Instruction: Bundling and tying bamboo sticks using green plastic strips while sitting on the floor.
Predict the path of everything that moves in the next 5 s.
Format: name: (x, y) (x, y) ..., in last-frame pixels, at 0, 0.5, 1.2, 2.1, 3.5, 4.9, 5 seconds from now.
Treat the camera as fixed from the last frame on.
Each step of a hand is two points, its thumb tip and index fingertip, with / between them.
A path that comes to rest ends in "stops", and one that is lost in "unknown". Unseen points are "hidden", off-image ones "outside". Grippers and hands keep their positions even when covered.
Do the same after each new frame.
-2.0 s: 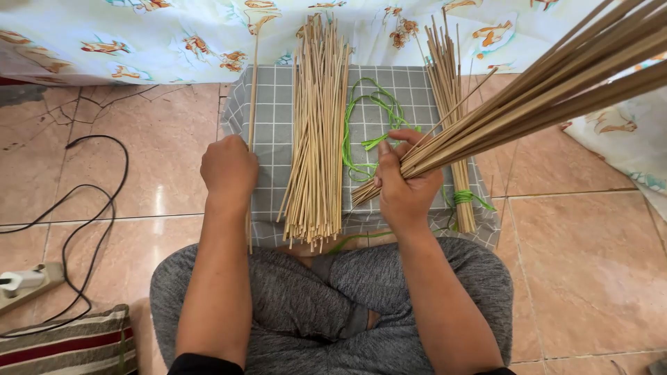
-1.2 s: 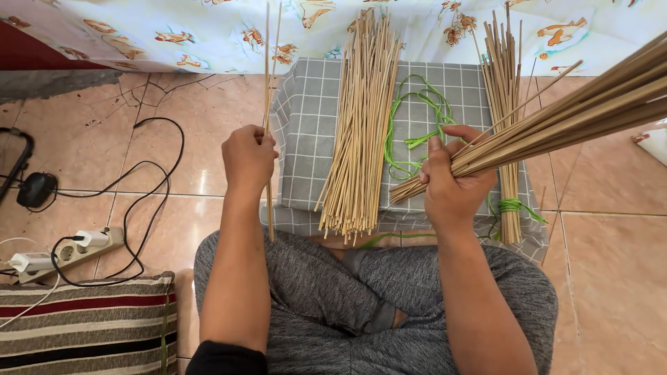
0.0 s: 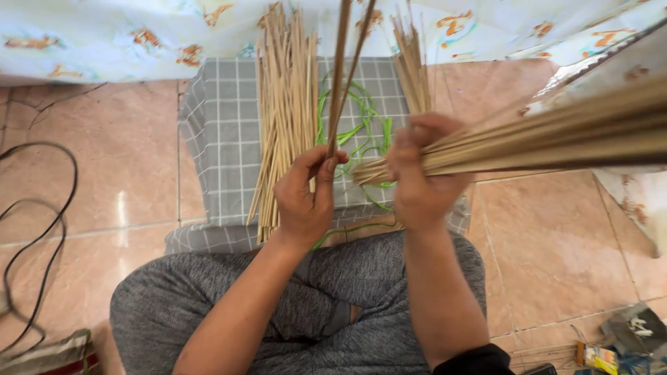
bundle of bamboo sticks: (521, 141) (510, 76) (499, 70) (524, 94) (486, 91) (297, 91) (264, 95)
few loose bamboo sticks: (339, 89) (352, 72) (366, 67) hidden hidden hidden hidden
green plastic strip: (349, 120) (349, 120) (349, 120) (349, 120) (349, 120) (349, 174) (352, 171)
left hand: (330, 156)/(336, 150) (335, 160)/(344, 152) (340, 160)/(352, 154) (384, 197)/(367, 147) (348, 202)/(341, 163) (339, 163)/(342, 173) (324, 157)/(331, 166)
right hand: (401, 133)/(420, 123) (354, 138)/(361, 123) (365, 137)/(354, 129) (381, 129)/(376, 124) (357, 140)/(364, 131) (355, 181)/(347, 176) (367, 175)/(360, 174)

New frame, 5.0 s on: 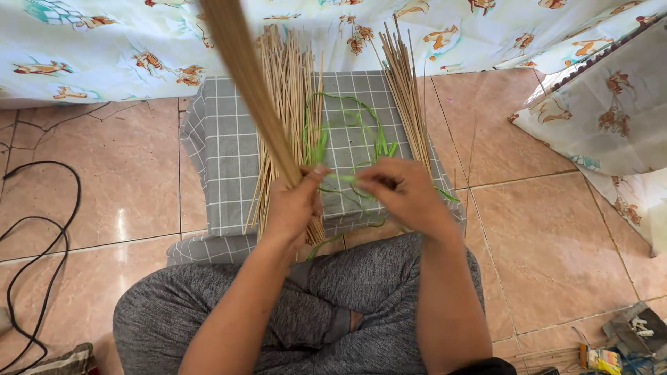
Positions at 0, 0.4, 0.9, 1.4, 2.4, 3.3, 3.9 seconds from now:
bundle of bamboo sticks: (261, 109) (174, 107) (116, 120) (206, 111) (192, 111) (10, 286) (182, 272)
green plastic strip: (342, 177) (352, 161) (290, 160) (278, 142) (321, 189) (345, 190) (356, 136)
left hand: (318, 167)/(325, 175) (266, 149)/(279, 154) (224, 147)/(243, 143) (269, 150)/(297, 156) (299, 166)/(328, 164) (317, 238)/(284, 241) (321, 209)/(311, 169)
right hand: (359, 183)/(352, 182) (440, 164)/(437, 155) (440, 146)/(458, 116) (343, 161)/(322, 150) (304, 221)/(305, 222) (313, 231)/(318, 221) (343, 167)/(339, 150)

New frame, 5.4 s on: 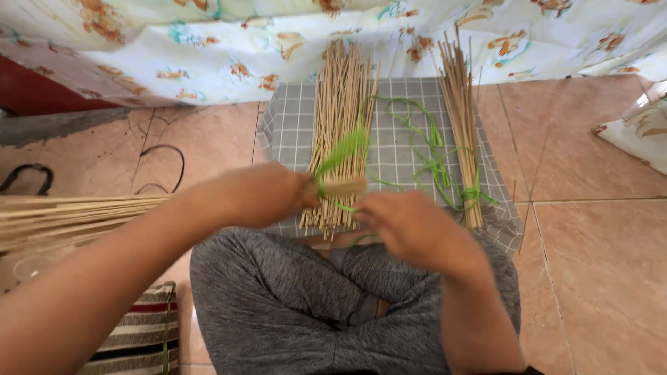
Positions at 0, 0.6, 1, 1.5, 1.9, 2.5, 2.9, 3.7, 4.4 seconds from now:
bundle of bamboo sticks: (146, 208) (162, 216) (138, 221) (125, 264) (149, 254) (146, 235) (112, 266) (164, 248) (267, 285)
green plastic strip: (328, 182) (333, 205) (340, 179) (325, 177) (363, 222) (314, 202) (335, 179) (310, 196) (321, 196)
left hand: (305, 207)/(295, 206) (302, 212)/(296, 204) (322, 194)/(312, 199) (313, 197)/(308, 194) (326, 254)/(340, 257) (293, 221)/(286, 220) (310, 197)/(308, 206) (291, 209)/(282, 205) (304, 189)/(329, 186)
right hand: (368, 206)/(357, 213) (371, 211)/(362, 216) (357, 221)/(349, 220) (347, 232)/(344, 242) (361, 215)/(346, 203) (365, 235)/(359, 240) (350, 226)/(345, 229) (355, 230)/(349, 230) (347, 217)/(344, 221)

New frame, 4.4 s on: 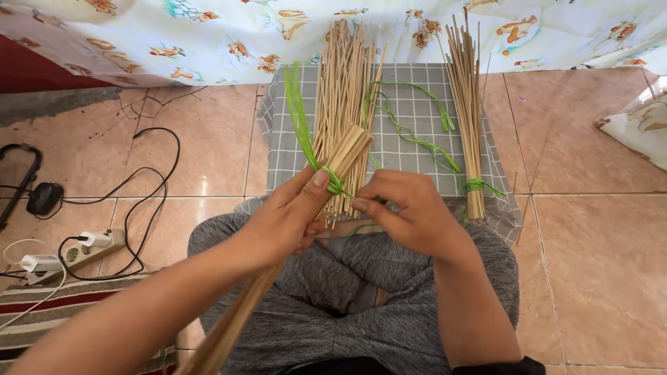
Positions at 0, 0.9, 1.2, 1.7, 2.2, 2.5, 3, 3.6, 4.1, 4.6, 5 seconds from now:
bundle of bamboo sticks: (273, 266) (320, 235) (323, 226) (323, 231) (326, 232) (322, 234) (321, 230) (315, 220) (316, 225) (371, 220) (482, 102)
green plastic strip: (330, 180) (352, 144) (363, 139) (367, 148) (362, 147) (361, 156) (355, 155) (343, 144) (342, 145) (504, 137) (490, 183)
left hand: (315, 171)/(338, 171) (344, 145)/(353, 130) (347, 145)/(351, 143) (360, 155)/(357, 140) (358, 146)/(357, 139) (357, 153)/(361, 148) (356, 157)/(354, 174) (323, 128)/(333, 136) (316, 132)/(326, 140) (276, 137)/(277, 125) (305, 138)/(309, 136)
right hand: (356, 203)/(353, 206) (361, 154)/(364, 150) (364, 145)/(363, 141) (358, 150)/(382, 124) (373, 140)/(368, 138) (371, 135)/(366, 134) (372, 145)/(372, 105) (354, 158)/(349, 151) (380, 153)/(373, 122) (479, 172)/(472, 147) (487, 186)/(513, 145)

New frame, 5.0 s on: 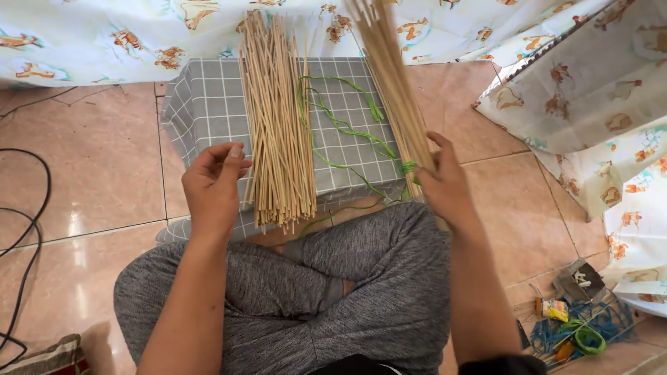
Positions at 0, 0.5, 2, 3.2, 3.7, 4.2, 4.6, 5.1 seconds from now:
bundle of bamboo sticks: (398, 99) (386, 94) (376, 107) stops
green plastic strip: (417, 170) hidden (396, 166) stops
left hand: (237, 150)/(240, 147) (242, 152)/(244, 151) (271, 159)/(250, 161) (256, 151)/(246, 148) (263, 159)/(241, 158) (260, 160)/(242, 151) (260, 158)/(240, 150) (283, 150)/(270, 148)
right hand: (416, 172)/(428, 135) (390, 152)/(396, 124) (310, 173)/(311, 164) (308, 178)/(308, 167) stops

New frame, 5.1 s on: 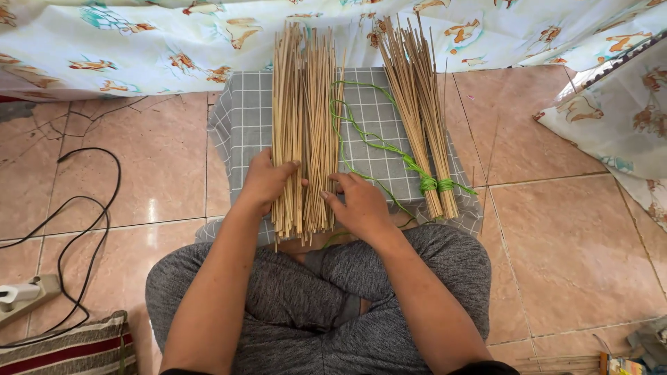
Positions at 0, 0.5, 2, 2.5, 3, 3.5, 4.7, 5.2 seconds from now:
bundle of bamboo sticks: (288, 130) (286, 132) (276, 136) (346, 111) (427, 101) (410, 100) (472, 108) (459, 96)
left hand: (306, 161)/(295, 158) (295, 168)/(284, 162) (298, 161)/(298, 170) (345, 200)/(339, 196) (379, 169)/(369, 167) (377, 170)/(372, 185) (368, 208)/(361, 147) (374, 175)/(374, 177)
right hand: (327, 194)/(332, 180) (327, 193)/(332, 179) (317, 189)/(319, 178) (324, 208)/(344, 116) (342, 135)/(353, 118) (341, 153)/(366, 108) (379, 135)/(385, 123) (356, 135)/(369, 114)

